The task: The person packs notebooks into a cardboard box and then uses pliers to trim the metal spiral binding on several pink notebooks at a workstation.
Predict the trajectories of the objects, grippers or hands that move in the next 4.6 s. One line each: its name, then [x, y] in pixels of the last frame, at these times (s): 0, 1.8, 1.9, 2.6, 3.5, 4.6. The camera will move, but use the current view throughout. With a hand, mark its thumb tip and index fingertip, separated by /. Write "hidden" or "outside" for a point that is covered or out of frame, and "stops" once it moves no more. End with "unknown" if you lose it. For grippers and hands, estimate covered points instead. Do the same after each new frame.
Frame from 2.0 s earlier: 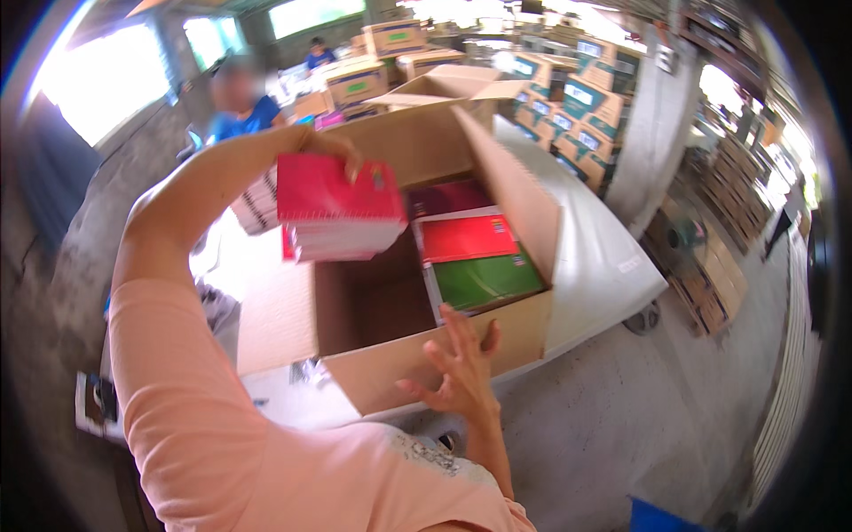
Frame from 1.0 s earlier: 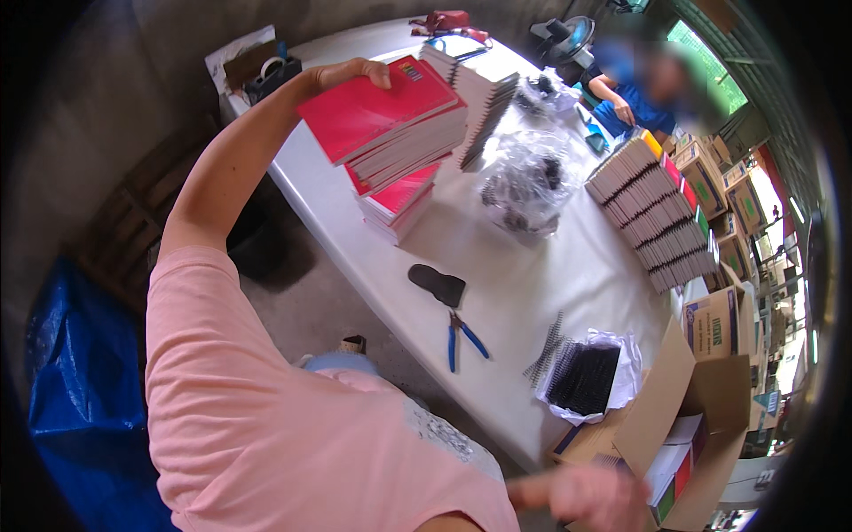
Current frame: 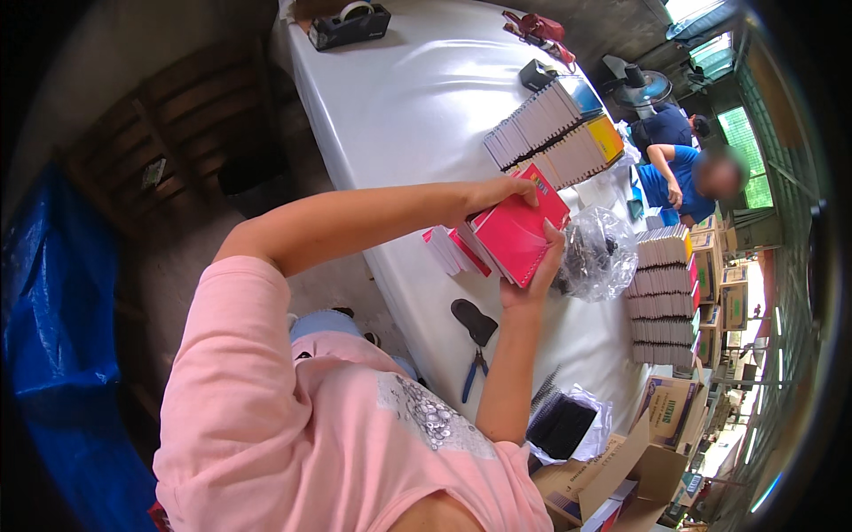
stack of pink notebooks: [516, 229] [518, 198] [519, 200] [537, 182] stops
clear plastic bag of coil scraps: [595, 255] [595, 255] [595, 255] [595, 255] [596, 274] [660, 203]
left hand: [538, 201]/[532, 214] [470, 192]/[473, 209] [473, 191]/[475, 208] [471, 169]/[467, 189] [447, 302]/[453, 285] unknown
right hand: [551, 221]/[533, 204] [502, 252]/[486, 237] [504, 252]/[488, 237] [519, 258]/[502, 251] [658, 286]/[672, 280] [795, 173]/[796, 156]

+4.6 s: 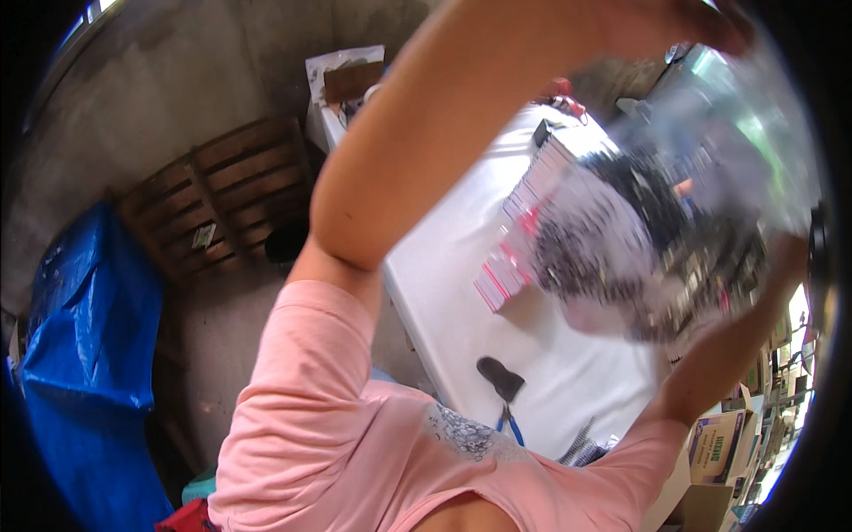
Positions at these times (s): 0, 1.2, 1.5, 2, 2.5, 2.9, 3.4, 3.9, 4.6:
clear plastic bag of coil scraps: [652, 226] [697, 267] [646, 344] [627, 352] stops
white plastic stool: hidden hidden hidden [385, 471] [306, 466] [311, 439] [315, 446] [328, 437] [351, 435]
left hand: [702, 26]/[716, 26] [737, 144]/[745, 151] [647, 278]/[666, 278] [624, 213]/[637, 194] [383, 340]/[412, 349] [418, 346]/[435, 365] [420, 347]/[443, 363] [424, 348]/[445, 370] [422, 358]/[447, 378]
right hand: [783, 137]/[780, 118] [808, 290]/[812, 278] [698, 364]/[705, 354] [418, 477]/[422, 467] [328, 432]/[331, 436] [335, 396]/[339, 404] [336, 401]/[337, 406] [351, 392]/[355, 398] [371, 387]/[369, 392]

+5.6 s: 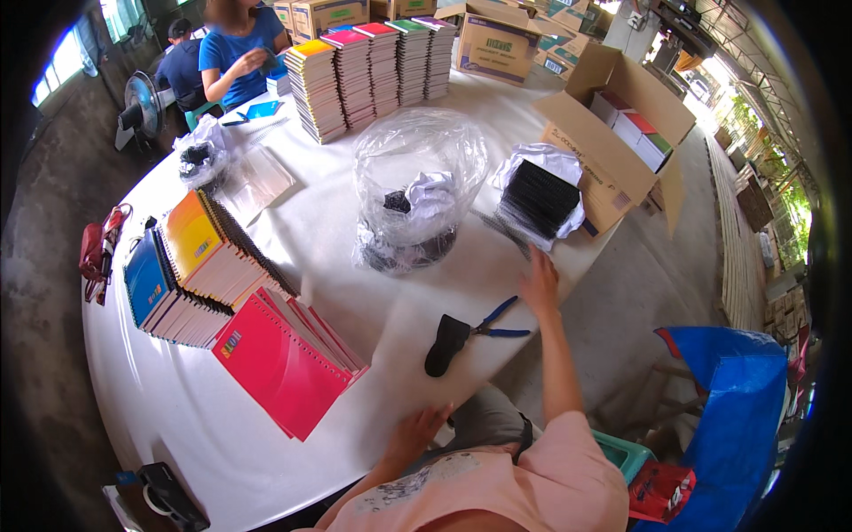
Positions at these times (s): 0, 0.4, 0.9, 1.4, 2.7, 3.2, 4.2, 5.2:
pink notebook: hidden hidden hidden hidden [261, 325] [335, 265] [392, 411] [392, 409]
black spiral coil: hidden hidden hidden [542, 228] hidden hidden hidden [441, 375]
left hand: [427, 430]/[446, 404] [423, 428]/[439, 399] [464, 404]/[439, 386] [454, 369]/[436, 359] [348, 365]/[275, 358] [363, 403]/[284, 414] [424, 393]/[399, 400] [425, 392]/[401, 401]
right hand: [523, 271]/[533, 244] [508, 224]/[503, 209] [533, 196]/[530, 187] [534, 217]/[528, 214] [297, 302]/[285, 269] [389, 292]/[369, 243] [449, 381]/[434, 373] [438, 385]/[432, 379]

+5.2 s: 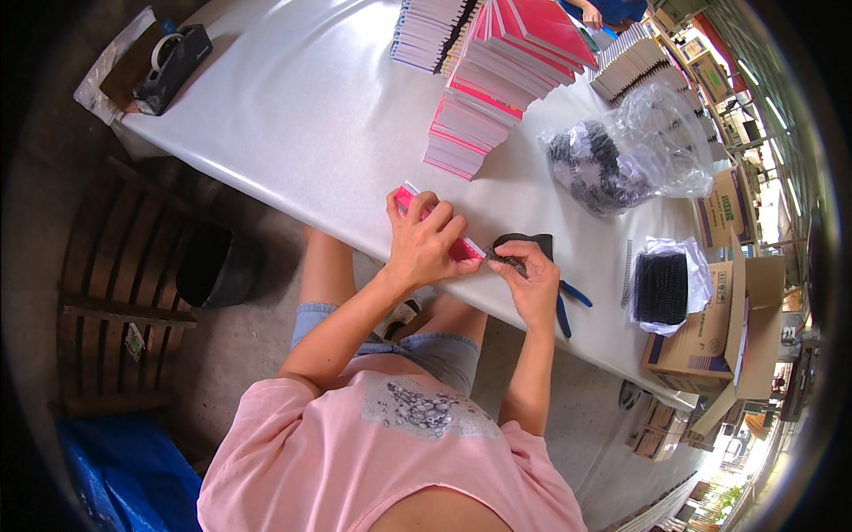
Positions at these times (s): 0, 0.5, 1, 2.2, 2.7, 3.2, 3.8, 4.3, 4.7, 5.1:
pink notebook: [437, 226] [439, 231] [439, 240] [443, 239] [446, 238] [442, 236] [468, 213] [463, 208] [463, 200] [350, 156]
black spiral coil: [506, 261] [501, 269] [502, 290] [490, 282] [458, 239] [461, 231] [490, 211] [476, 205] [481, 198] [342, 127]
black rubber pad: [526, 246] [526, 246] [518, 245] [468, 242] [461, 205] [532, 196] [538, 212] stops
blue-handled pliers: [567, 302] [567, 302] [567, 302] [567, 302] [567, 302] [567, 302] [559, 279] [479, 268] [458, 285] [544, 279]
left hand: [473, 255]/[456, 230] [478, 258]/[455, 227] [470, 266]/[445, 237] [462, 257]/[433, 187] [455, 257]/[423, 178] [412, 198]/[405, 187] [460, 222]/[431, 176] [449, 224]/[421, 179] [449, 225]/[422, 197] [314, 162]/[295, 153]
right hand: [491, 264]/[497, 252] [490, 263]/[498, 239] [535, 257]/[522, 235] [490, 233]/[479, 215] [468, 217]/[455, 200] [531, 217]/[542, 189] [533, 295]/[567, 272] [466, 286]/[489, 245] [473, 301]/[448, 273] [532, 287]/[552, 267]

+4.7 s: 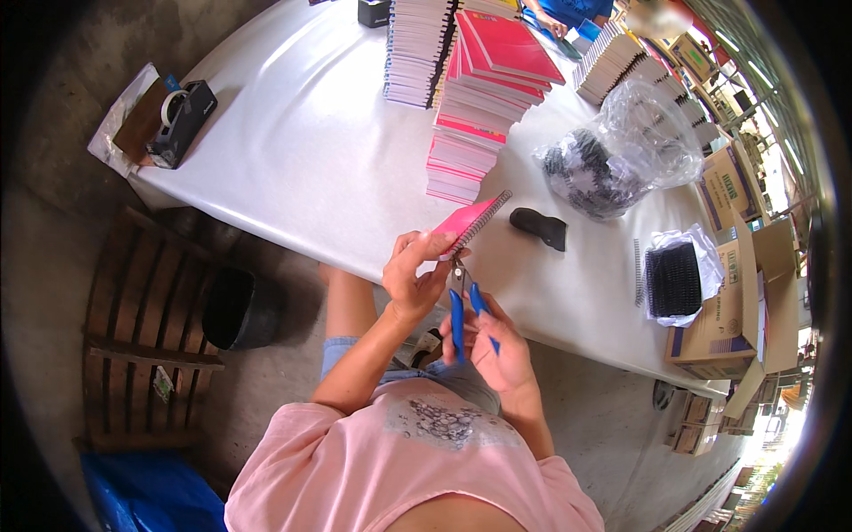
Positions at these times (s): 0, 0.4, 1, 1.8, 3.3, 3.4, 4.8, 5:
pink notebook: [463, 226] [361, 197] [302, 179] stops
pink notebook: hidden hidden [508, 48] [453, 259] [463, 263] stops
black spiral coil: [479, 222] [351, 171] [284, 171] stops
black spiral coil: hidden hidden hidden hidden [525, 279] [525, 279] [523, 308] [525, 301]
black rubber pad: [539, 227] [539, 227] [539, 227] [539, 227] [539, 227] [539, 227] [562, 263] [532, 277]
blue-handled pliers: [466, 303] [553, 291] [571, 297] stops
left hand: [455, 251]/[426, 228] [326, 205]/[308, 198] [318, 201]/[313, 182] [488, 289]/[480, 257] [499, 283]/[488, 254] [499, 283]/[487, 254] [498, 290]/[472, 261] [498, 291]/[472, 262]
right hand: [483, 318]/[458, 295] [544, 300]/[562, 279] [547, 57]/[548, 64] [508, 286]/[507, 259] [522, 280]/[519, 266] [521, 281]/[518, 267] [538, 265]/[534, 245] [525, 279]/[518, 267]

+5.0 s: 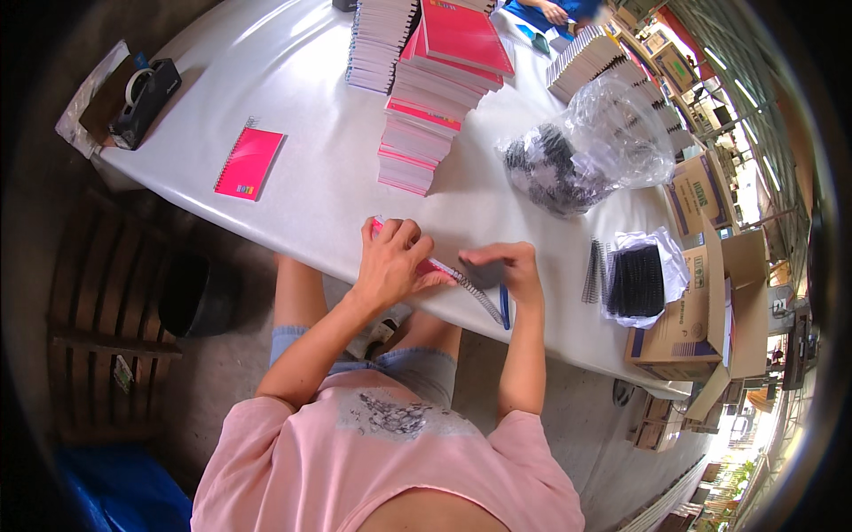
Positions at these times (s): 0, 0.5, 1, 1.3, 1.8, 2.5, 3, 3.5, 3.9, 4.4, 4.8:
pink notebook: [414, 255] [417, 259] [409, 252] [419, 261] [423, 266] [425, 231] [425, 213] [419, 226] [351, 263] [268, 162] [260, 170]
black spiral coil: [477, 294] [470, 297] [468, 299] [448, 278] [437, 271] [449, 225] [443, 216] [429, 204] [362, 251] [281, 189] [280, 194]
black rubber pad: [485, 270] [490, 272] [448, 275] [437, 234] [418, 231] [515, 225] stops
blue-handled pliers: [505, 305] [505, 305] [505, 305] [505, 305] [505, 305] [506, 284] [437, 295] [510, 293] [517, 296] stops
left hand: [448, 283]/[422, 252] [442, 281]/[412, 245] [432, 277]/[393, 207] [434, 278]/[395, 206] [428, 281]/[393, 210] [424, 241]/[380, 183] [412, 243]/[386, 197] [386, 217]/[366, 197] [314, 236]/[306, 210] [236, 179]/[231, 157] [238, 203]/[232, 174]
right hand: [477, 271]/[470, 259] [473, 261]/[458, 243] [461, 252]/[443, 236] [448, 244]/[429, 229] [438, 233]/[422, 217] [485, 297]/[501, 274] [425, 303]/[433, 274] [495, 298]/[512, 276] [393, 274]/[417, 222] [277, 147]/[290, 125] [271, 160]/[281, 138]

